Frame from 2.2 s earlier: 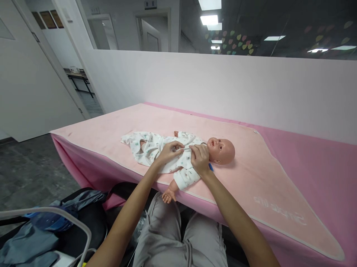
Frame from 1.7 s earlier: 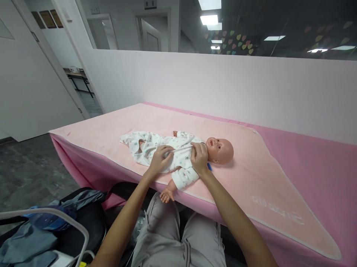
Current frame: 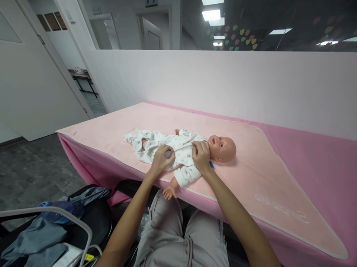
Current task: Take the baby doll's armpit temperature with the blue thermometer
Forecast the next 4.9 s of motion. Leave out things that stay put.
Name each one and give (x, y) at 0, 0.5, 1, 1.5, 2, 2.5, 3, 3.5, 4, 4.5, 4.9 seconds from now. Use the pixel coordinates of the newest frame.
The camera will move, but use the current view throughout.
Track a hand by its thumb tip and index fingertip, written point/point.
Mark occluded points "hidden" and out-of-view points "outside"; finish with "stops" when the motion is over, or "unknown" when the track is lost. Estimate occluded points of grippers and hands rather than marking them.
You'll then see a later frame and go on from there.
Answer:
blue-tipped thermometer: (212, 165) (212, 165) (216, 170) (219, 175) (198, 138) hidden hidden hidden hidden hidden hidden
white patterned baby onesie: (172, 151) (172, 152) (169, 151) (164, 150) (162, 148) (165, 148) stops
left hand: (172, 153)/(173, 153) (170, 153)/(172, 150) (171, 137)/(173, 136) (197, 146)/(198, 143) (189, 133)/(192, 135) (188, 134)/(188, 130) (190, 133)/(190, 133) (190, 133)/(185, 136) stops
right hand: (196, 146)/(191, 144) (196, 146)/(191, 145) (205, 155)/(202, 154) (228, 185)/(227, 186) (207, 139)/(206, 140) (196, 138)/(195, 139) (195, 138)/(192, 138) (201, 146)/(198, 145) (230, 136)/(218, 140) (228, 140)/(218, 140) (228, 140)/(218, 140)

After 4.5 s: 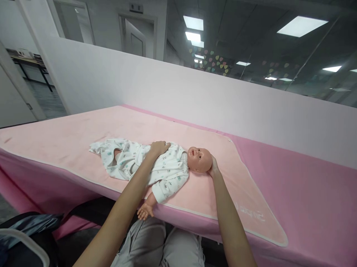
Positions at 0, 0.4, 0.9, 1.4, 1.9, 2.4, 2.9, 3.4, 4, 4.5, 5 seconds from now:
blue-tipped thermometer: hidden hidden hidden hidden hidden hidden (188, 141) (174, 145) (197, 187) hidden hidden
left hand: (170, 144)/(165, 147) (170, 144)/(165, 147) (170, 144)/(165, 147) (172, 143)/(172, 140) (179, 156)/(179, 155) (172, 143)/(173, 140) (176, 146)/(180, 148) (166, 138)/(167, 143) (178, 154)/(181, 151) (178, 158)/(180, 157) (178, 156)/(179, 155)
right hand: (206, 152)/(197, 152) (205, 152)/(197, 152) (209, 152)/(199, 151) (208, 152)/(199, 152) (210, 146)/(207, 145) (177, 150)/(175, 153) (199, 139)/(198, 137) (182, 146)/(182, 147) (206, 193)/(206, 193) (182, 164)/(178, 160) (179, 159)/(176, 157)

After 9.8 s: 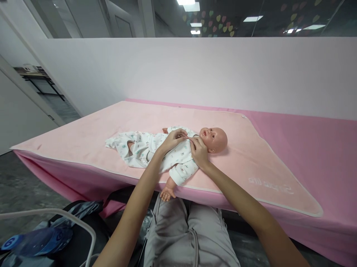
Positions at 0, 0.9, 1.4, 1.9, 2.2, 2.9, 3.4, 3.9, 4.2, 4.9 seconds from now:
left hand: (187, 138)/(188, 136) (177, 149)/(179, 141) (177, 148)/(178, 144) (177, 147)/(178, 145) (177, 148)/(178, 144) (175, 144)/(176, 145) (162, 154)/(165, 150) (163, 155)/(166, 148) (163, 154)/(167, 150) (160, 152)/(165, 152)
right hand: (192, 142)/(188, 139) (179, 148)/(176, 144) (180, 146)/(179, 147) (180, 145)/(180, 148) (180, 145)/(179, 148) (177, 146)/(176, 144) (168, 150)/(166, 147) (167, 150)/(168, 151) stops

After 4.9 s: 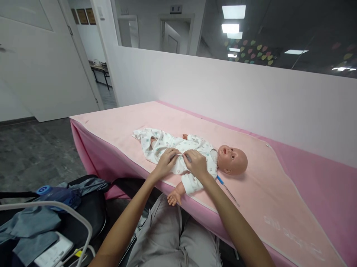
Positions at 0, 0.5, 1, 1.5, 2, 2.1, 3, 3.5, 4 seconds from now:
blue-tipped thermometer: (227, 189) (227, 189) (227, 189) (227, 189) (227, 189) (227, 189) (227, 189) (227, 188) (241, 186)
left hand: (178, 155)/(182, 156) (180, 158)/(183, 156) (180, 157)/(183, 155) (179, 157)/(183, 156) (178, 156)/(182, 156) (179, 156)/(183, 157) (179, 156)/(182, 157) (184, 154)/(181, 156) (182, 147)/(179, 145)
right hand: (185, 155)/(185, 157) (186, 156)/(185, 158) (186, 156)/(185, 158) (185, 157)/(184, 157) (185, 157)/(185, 157) (186, 156)/(186, 157) (186, 155)/(186, 157) (224, 188)/(224, 184) (243, 186)/(243, 190)

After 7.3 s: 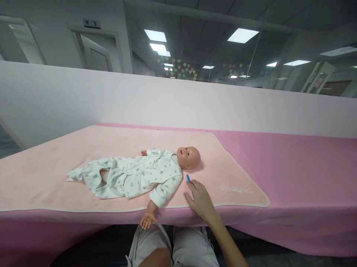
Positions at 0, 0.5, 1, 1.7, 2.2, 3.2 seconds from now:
right hand: (187, 193)/(186, 183) (192, 190)/(187, 181) (182, 167)/(178, 167) (169, 163)/(165, 157) stops

